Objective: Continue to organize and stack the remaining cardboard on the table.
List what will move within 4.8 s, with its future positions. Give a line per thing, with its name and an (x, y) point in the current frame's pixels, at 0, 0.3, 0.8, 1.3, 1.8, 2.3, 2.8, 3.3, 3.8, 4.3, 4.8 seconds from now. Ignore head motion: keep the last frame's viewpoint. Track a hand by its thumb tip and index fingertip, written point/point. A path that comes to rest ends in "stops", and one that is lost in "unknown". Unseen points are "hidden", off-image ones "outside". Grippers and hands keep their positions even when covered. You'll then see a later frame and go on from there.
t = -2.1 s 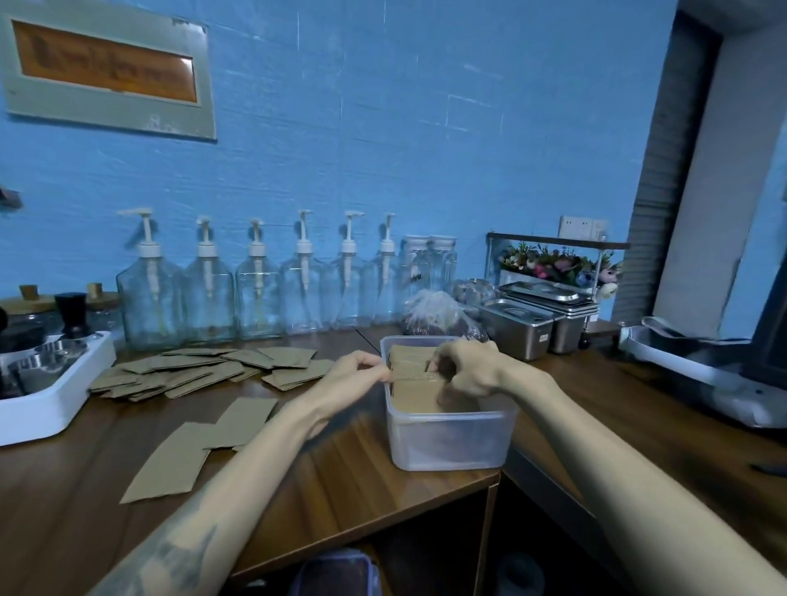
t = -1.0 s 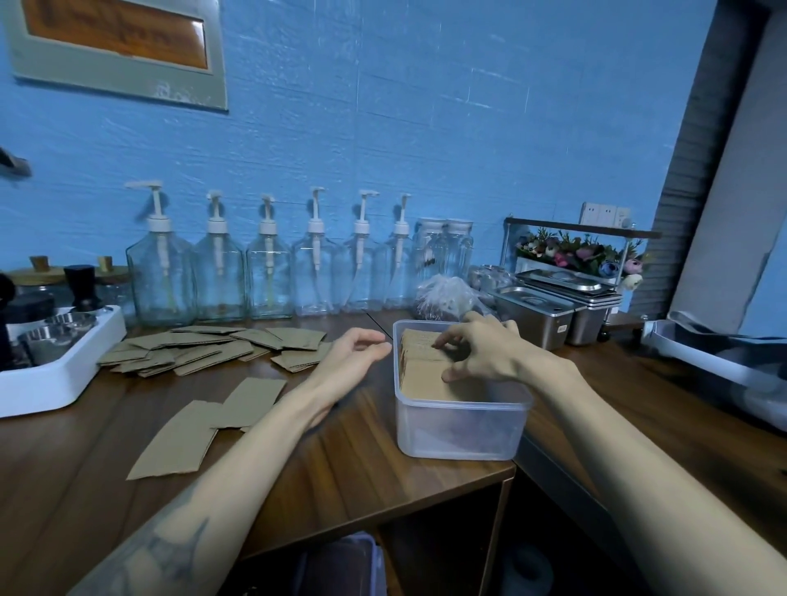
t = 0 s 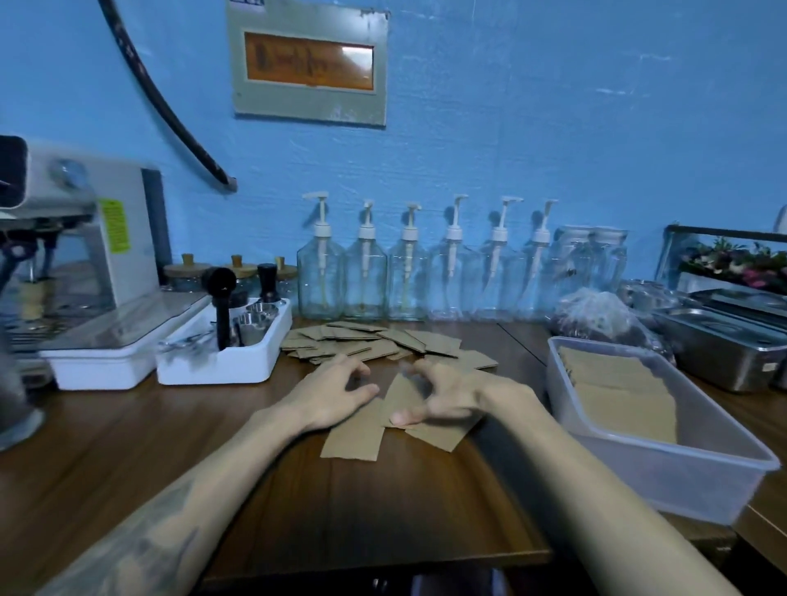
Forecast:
brown cardboard sleeve: (403, 399) (396, 393) (370, 359) (369, 366) (355, 363) (356, 362) (355, 358) (344, 366) hidden hidden hidden
brown cardboard sleeve: (357, 431) (357, 431) (357, 431) (357, 431) (355, 429) (353, 429) (374, 397) (386, 354) (363, 368) stops
left hand: (377, 385)/(369, 371) (375, 370)/(370, 352) (349, 354)/(345, 326) (344, 367)/(348, 349) (329, 366)/(338, 346) (328, 365)/(339, 346) (331, 368)/(340, 347) (331, 364)/(345, 347) (348, 366)/(352, 351) (350, 367)/(358, 351) (343, 367)/(354, 352)
right hand: (408, 417)/(404, 379) (387, 412)/(388, 354) (398, 367)/(395, 343) (393, 363)/(382, 344) (356, 422)/(360, 389) (367, 430)/(341, 400) (375, 404)/(374, 378) (401, 363)/(417, 296) (389, 366)/(398, 360) (392, 369)/(386, 342) (418, 425)/(433, 405)

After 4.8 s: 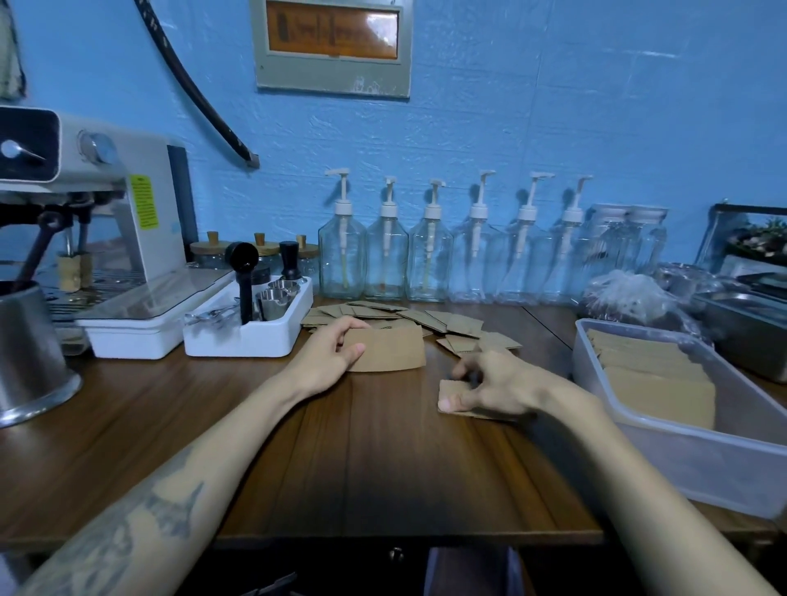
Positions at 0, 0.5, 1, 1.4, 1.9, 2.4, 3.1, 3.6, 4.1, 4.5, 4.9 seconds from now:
brown cardboard sleeve: (477, 401) (434, 359) (388, 344) (385, 342) (384, 343) (381, 334) (383, 331) (377, 333) hidden hidden hidden
brown cardboard sleeve: hidden hidden hidden hidden (451, 318) (451, 318) (458, 322) (446, 321) (387, 337) (380, 344) (377, 344)
left hand: (363, 344)/(374, 329) (359, 342)/(369, 330) (374, 348)/(376, 331) (368, 348)/(378, 330) (368, 350)/(376, 331) (364, 340)/(370, 325) (360, 338)/(364, 322) (357, 348)/(364, 325) (376, 352)/(363, 325) (364, 349)/(364, 331) (366, 319)/(369, 316)
right hand: (437, 403)/(453, 385) (424, 332)/(418, 324) (407, 354)/(416, 317) (411, 348)/(403, 329) (415, 351)/(408, 338) (444, 321)/(443, 315) (463, 341)/(451, 342) (459, 344)/(454, 310) (408, 337)/(397, 316) (404, 343)/(394, 305) (402, 343)/(385, 314)

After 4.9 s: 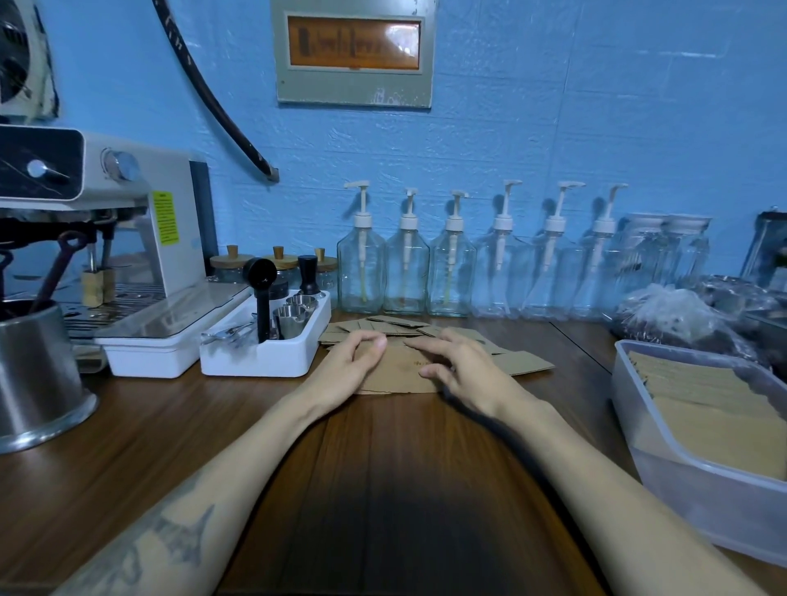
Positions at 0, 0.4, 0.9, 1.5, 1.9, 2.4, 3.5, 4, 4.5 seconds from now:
brown cardboard sleeve: (519, 362) (519, 362) (519, 362) (502, 364) (500, 348) (422, 354) (403, 370) stops
left hand: (386, 339)/(389, 334) (387, 338)/(388, 346) (388, 364)/(384, 351) (386, 363)/(380, 350) (386, 371)/(389, 346) (402, 388)/(387, 346) (390, 367)/(393, 348) stops
right hand: (423, 364)/(406, 332) (420, 369)/(408, 331) (428, 349)/(424, 325) (484, 364)/(527, 349) (516, 333)/(524, 316) (453, 351)/(462, 334) (433, 350)/(427, 343) (474, 343)/(486, 347) (483, 352)/(478, 334)

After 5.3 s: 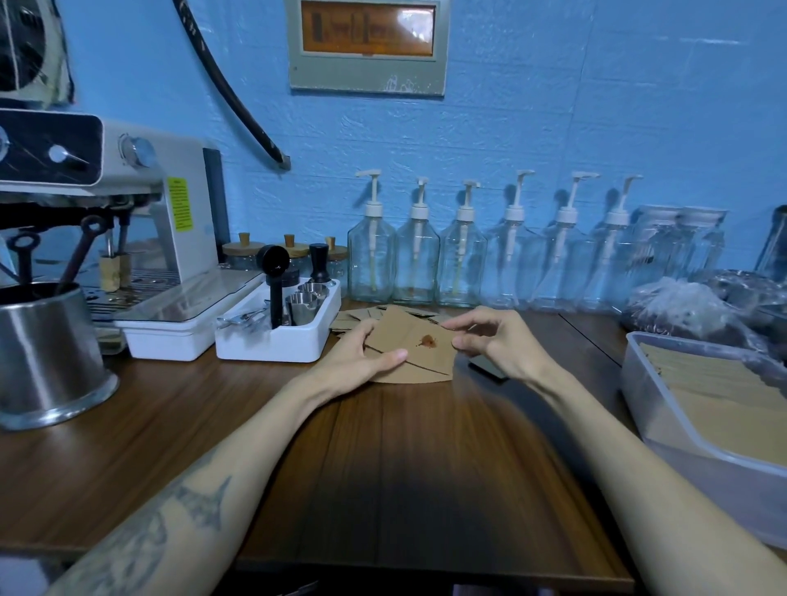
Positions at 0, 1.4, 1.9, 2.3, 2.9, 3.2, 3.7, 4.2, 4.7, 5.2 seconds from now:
stained brown cardboard sleeve: (412, 340) (407, 354) (406, 351) (407, 351) (402, 349) (396, 346) hidden hidden hidden hidden
brown cardboard sleeve: (454, 326) (454, 326) (459, 327) (474, 328) (480, 323) (469, 319) (418, 348) (404, 351) stops
left hand: (408, 353)/(393, 328) (400, 353)/(392, 332) (398, 351)/(391, 330) (397, 355)/(392, 330) (392, 352)/(386, 327) (385, 349)/(379, 325) (405, 355)/(384, 326) (395, 352)/(388, 329) stops
right hand: (453, 341)/(443, 327) (470, 336)/(478, 326) (466, 342)/(478, 337) (487, 350)/(486, 319) (467, 321)/(480, 281) (480, 339)/(478, 307) (441, 350)/(427, 312) (412, 362)/(413, 316) (457, 344)/(471, 315) (481, 366)/(505, 338)

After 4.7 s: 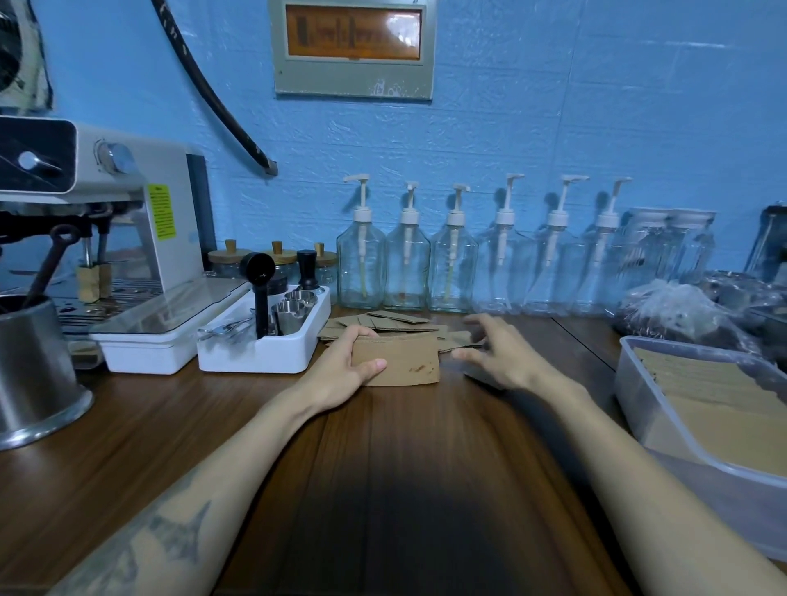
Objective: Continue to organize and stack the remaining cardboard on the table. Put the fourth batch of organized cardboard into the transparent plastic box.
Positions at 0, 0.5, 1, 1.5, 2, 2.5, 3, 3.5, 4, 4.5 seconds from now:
brown cardboard sleeve: (397, 359) (396, 359) (393, 358) (386, 347) hidden hidden hidden hidden hidden hidden
brown cardboard sleeve: (484, 377) (484, 379) (452, 383) (415, 374) (400, 359) (396, 362) (397, 364) (425, 367) (624, 342) (726, 398)
left hand: (385, 360)/(380, 339) (384, 358)/(379, 338) (382, 355)/(379, 335) (406, 382)/(384, 337) (382, 357)/(382, 334) (386, 359)/(382, 330) (386, 359)/(384, 336) (413, 377)/(397, 338) (580, 370)/(569, 336) (687, 414)/(656, 376)
right hand: (448, 351)/(462, 320) (473, 373)/(497, 343) (470, 338)/(461, 340) (447, 339)/(440, 347) (433, 319)/(425, 308) (407, 372)/(408, 340) (398, 357)/(397, 332) (432, 360)/(438, 344) (657, 344)/(671, 338) (779, 409)/outside

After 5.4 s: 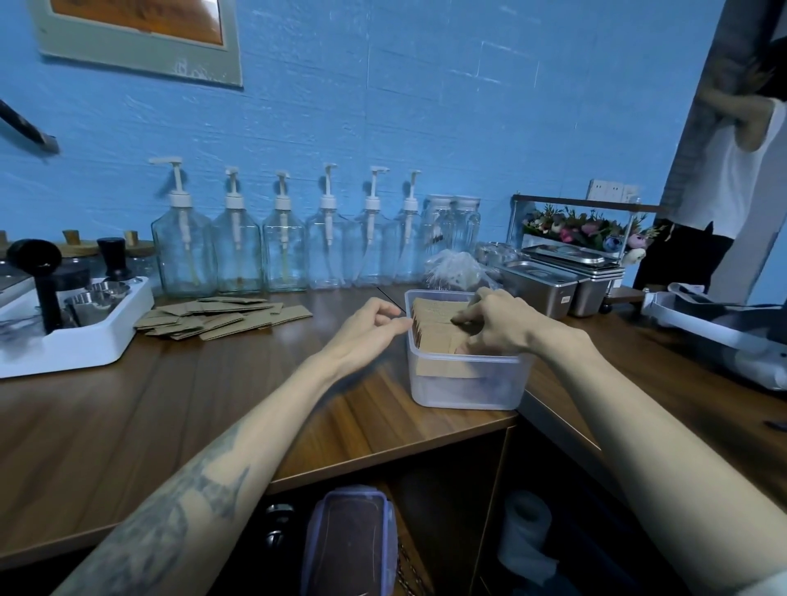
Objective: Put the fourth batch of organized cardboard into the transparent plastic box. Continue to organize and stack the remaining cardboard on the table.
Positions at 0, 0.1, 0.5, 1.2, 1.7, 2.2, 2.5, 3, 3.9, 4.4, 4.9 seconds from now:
brown cardboard sleeve: hidden hidden hidden hidden (219, 298) (221, 298) (229, 305) (219, 320) (195, 325) (174, 309) (177, 308)
left hand: (410, 319)/(401, 315) (407, 315)/(398, 313) (379, 307)/(373, 304) (202, 319)/(195, 307) (207, 335)/(200, 315) (206, 332)/(199, 312) (202, 330)/(192, 306) (197, 322)/(191, 291) (174, 320)/(172, 310) (155, 307)/(149, 296) (155, 311)/(148, 295)
right hand: (457, 349)/(454, 316) (454, 352)/(456, 315) (421, 331)/(422, 297) (237, 326)/(245, 302) (216, 300)/(235, 290) (231, 308)/(239, 295) (241, 323)/(246, 287) (227, 328)/(227, 297) (276, 310)/(265, 299) (234, 312)/(230, 293) (241, 315)/(242, 307)

